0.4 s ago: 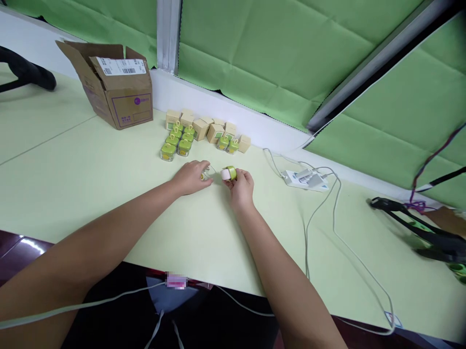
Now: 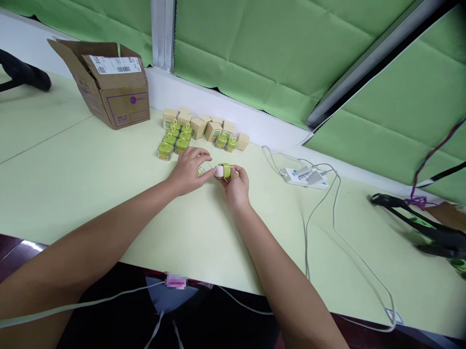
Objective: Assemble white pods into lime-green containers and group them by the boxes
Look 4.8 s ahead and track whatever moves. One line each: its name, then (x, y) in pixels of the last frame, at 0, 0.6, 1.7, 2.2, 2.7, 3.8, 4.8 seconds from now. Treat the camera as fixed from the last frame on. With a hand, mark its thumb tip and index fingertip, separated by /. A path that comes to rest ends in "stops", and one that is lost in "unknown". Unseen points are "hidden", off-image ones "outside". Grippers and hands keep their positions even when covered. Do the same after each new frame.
lime-green container lid with loop: (226, 171) (220, 166) (223, 166) (223, 165) (239, 163) (215, 165) (220, 162)
white pod: (219, 172) (214, 168) (217, 169) (216, 168) (218, 182) hidden hidden
left hand: (215, 169)/(213, 162) (212, 172)/(220, 165) (214, 170)/(223, 168) (215, 171)/(223, 165) (216, 183)/(228, 179) (220, 174)/(220, 158) (222, 176)/(221, 155)
right hand: (231, 166)/(231, 168) (220, 163)/(224, 157) (215, 166)/(217, 157) (216, 166)/(219, 157) (231, 160)/(237, 158) (226, 160)/(221, 167) (226, 161)/(224, 165)

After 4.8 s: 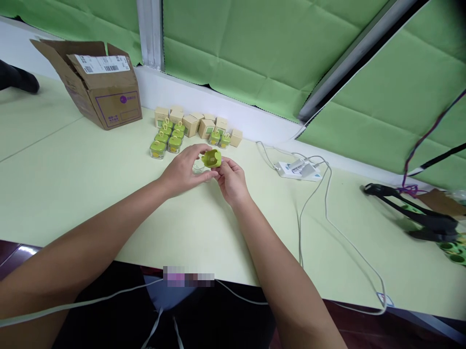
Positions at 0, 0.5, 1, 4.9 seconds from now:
lime-green container lid with loop: (212, 158) (209, 163) (226, 162) hidden
left hand: (214, 171)/(212, 151) (204, 166)/(208, 167) (203, 164)/(204, 166) (249, 147)/(222, 170)
right hand: (217, 156)/(216, 160) (215, 156)/(210, 160) (231, 155)/(228, 151) (198, 179)/(192, 184)

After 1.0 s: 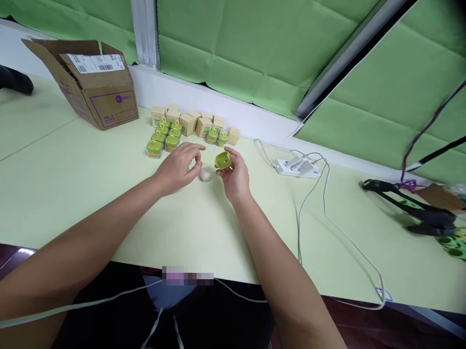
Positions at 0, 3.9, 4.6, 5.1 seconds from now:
lime-green container lid with loop: (223, 161) hidden (214, 169) (214, 170)
left hand: (200, 163)/(201, 165) (243, 144)/(217, 169) (189, 146)/(184, 161) (189, 147)/(183, 163)
right hand: (229, 153)/(225, 149) (196, 179)/(190, 183) (198, 179)/(193, 183) (203, 172)/(197, 173)

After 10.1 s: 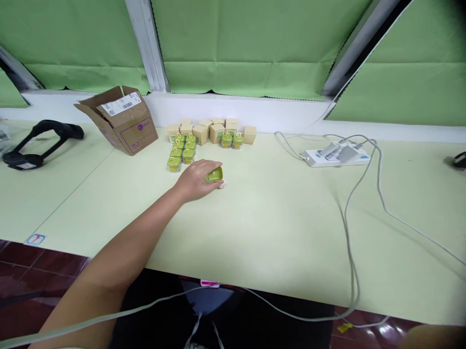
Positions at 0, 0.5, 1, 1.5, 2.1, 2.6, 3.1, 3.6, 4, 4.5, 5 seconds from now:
lime-green container lid with loop: (215, 174) (216, 173) (217, 178) (220, 179) (220, 174) (218, 177) (219, 176) (219, 179) (219, 180) (218, 178) (224, 179)
left hand: (223, 181)/(222, 167) (224, 182)/(223, 165) (225, 185)/(226, 169) (226, 186)/(228, 171) (226, 182)/(227, 166) (223, 182)/(228, 173) (222, 183)/(231, 167) (219, 181)/(231, 170) (220, 182)/(232, 175) (220, 180)/(231, 169) (225, 185)/(237, 174)

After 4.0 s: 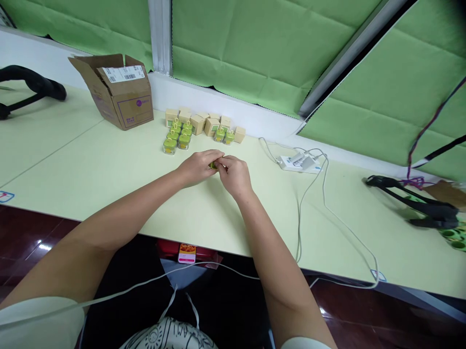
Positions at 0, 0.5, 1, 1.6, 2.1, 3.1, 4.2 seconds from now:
lime-green container lid with loop: (213, 165) (212, 163) (218, 165) (217, 164) (220, 168) (219, 168) (204, 153)
left hand: (213, 167)/(225, 162) (214, 166)/(225, 157) (218, 169)/(230, 161) (220, 170)/(227, 159) (221, 175)/(227, 161) (220, 175)/(226, 162) (209, 159)/(211, 145)
right hand: (219, 164)/(211, 167) (217, 162)/(211, 163) (217, 162)/(220, 157) (225, 161)/(228, 157) (187, 242)/(177, 245) (174, 291)/(175, 297) (218, 157)/(220, 155)

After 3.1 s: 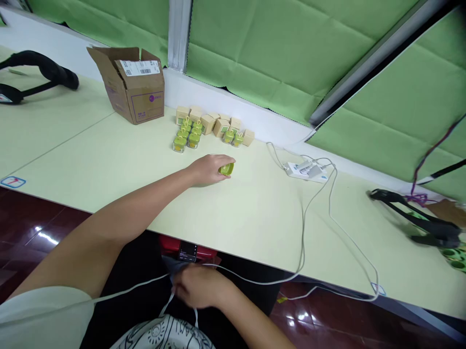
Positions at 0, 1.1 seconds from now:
lime-green container lid with loop: (226, 169) (213, 152)
left hand: (227, 176)/(234, 164) (217, 159)/(220, 145)
right hand: (176, 288)/(175, 293) (227, 157)/(228, 156)

